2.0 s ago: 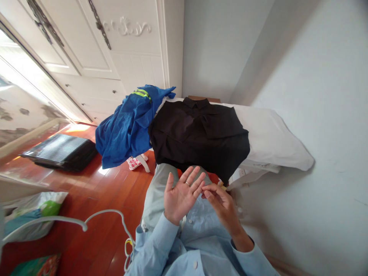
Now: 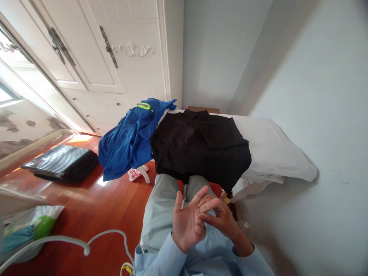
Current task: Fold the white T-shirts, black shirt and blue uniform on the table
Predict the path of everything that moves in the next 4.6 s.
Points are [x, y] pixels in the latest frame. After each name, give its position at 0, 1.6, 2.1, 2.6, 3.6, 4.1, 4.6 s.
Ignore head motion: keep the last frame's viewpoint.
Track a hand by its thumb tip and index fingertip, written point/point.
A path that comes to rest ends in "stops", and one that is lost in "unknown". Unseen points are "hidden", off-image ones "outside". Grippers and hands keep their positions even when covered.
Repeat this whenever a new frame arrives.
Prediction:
black shirt: [201, 148] [201, 148] [201, 148] [200, 151] [199, 164] stops
left hand: [180, 192]/[205, 187] [156, 169]/[156, 173] unknown

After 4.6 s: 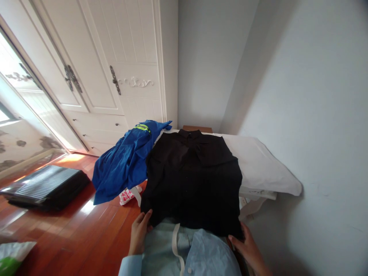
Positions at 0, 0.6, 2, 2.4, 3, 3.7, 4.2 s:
left hand: [154, 210]/[149, 216] [168, 212]/[163, 218] [141, 199]/[139, 200] [140, 208]/[140, 207] [145, 210]/[142, 208] [151, 210]/[150, 214] [134, 204]/[131, 202]
right hand: [230, 232]/[236, 219] [209, 223]/[204, 209] unknown

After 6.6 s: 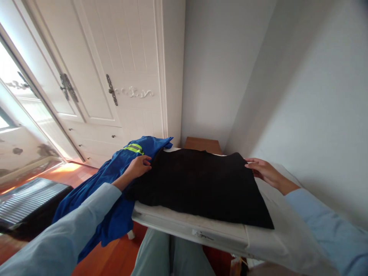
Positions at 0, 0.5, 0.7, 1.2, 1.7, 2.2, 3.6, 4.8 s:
black shirt: [197, 186] [194, 187] [195, 189] [193, 188] [192, 193] [193, 191] [195, 191] [188, 191]
left hand: [149, 166]/[150, 159] [144, 182]/[142, 170] [136, 195]/[135, 182] [134, 200]/[134, 190] [128, 211]/[120, 213] [157, 169]/[155, 161] [184, 170]/[180, 161] [183, 169]/[179, 162]
right hand: [244, 166]/[243, 161] [245, 182]/[248, 172] [248, 197]/[252, 182] [265, 224]/[264, 194] [281, 225]/[267, 201] [247, 177]/[249, 169] [209, 157]/[205, 154] [178, 160]/[179, 154]

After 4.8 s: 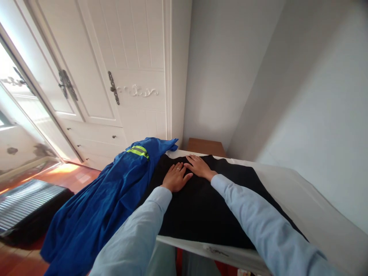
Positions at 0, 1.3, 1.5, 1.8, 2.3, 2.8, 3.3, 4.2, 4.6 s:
left hand: [192, 175]/[187, 166] [191, 173]/[187, 166] [191, 174]/[187, 166] [191, 174]/[187, 165] [191, 173]/[186, 165] [191, 174]/[189, 167] [206, 187]/[202, 178] [210, 200]/[203, 184] [254, 255]/[239, 212]
right hand: [185, 164]/[186, 157] [214, 168]/[213, 159] [199, 197]/[193, 183] [217, 203]/[209, 186] [236, 193]/[231, 179] unknown

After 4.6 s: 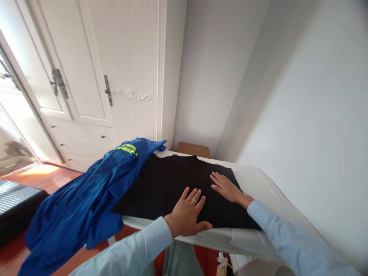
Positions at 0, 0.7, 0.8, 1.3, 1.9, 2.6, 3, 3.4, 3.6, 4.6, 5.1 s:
black shirt: [185, 192] [185, 192] [185, 192] [185, 192] [182, 192] [181, 190] [178, 189] [177, 191] [176, 192] [181, 195] [182, 193]
left hand: [216, 226]/[210, 198] [213, 236]/[212, 231] [198, 229]/[197, 228] [205, 230]/[207, 227] [214, 217]/[222, 221] [215, 201]/[222, 204] [213, 199]/[225, 199] [215, 206]/[231, 213] [216, 203]/[232, 209] [239, 221]/[241, 224] [191, 223]/[189, 222]
right hand: [211, 186]/[209, 176] [210, 187]/[208, 176] [208, 189]/[207, 177] [216, 254]/[206, 236] [229, 233]/[222, 229] [240, 202]/[227, 214] [255, 190]/[242, 191] [261, 192]/[244, 190] [264, 195]/[249, 193] [255, 196]/[250, 199] [250, 208]/[248, 205]

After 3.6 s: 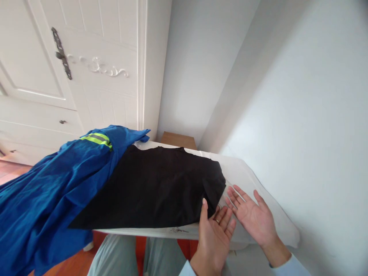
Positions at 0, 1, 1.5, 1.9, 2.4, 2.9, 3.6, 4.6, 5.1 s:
black shirt: [161, 189] [165, 191] [167, 189] [174, 190] [179, 189] [203, 188] [312, 237] [236, 202] [250, 198]
left hand: [204, 200]/[220, 204] [227, 216]/[229, 219] [179, 227]/[177, 225] unknown
right hand: [251, 189]/[236, 186] [243, 190]/[236, 193] [237, 201]/[235, 198] [220, 165]/[222, 166] [206, 159]/[206, 159] [246, 143]/[241, 141] outside [281, 218]/[274, 221] [295, 194]/[292, 195]

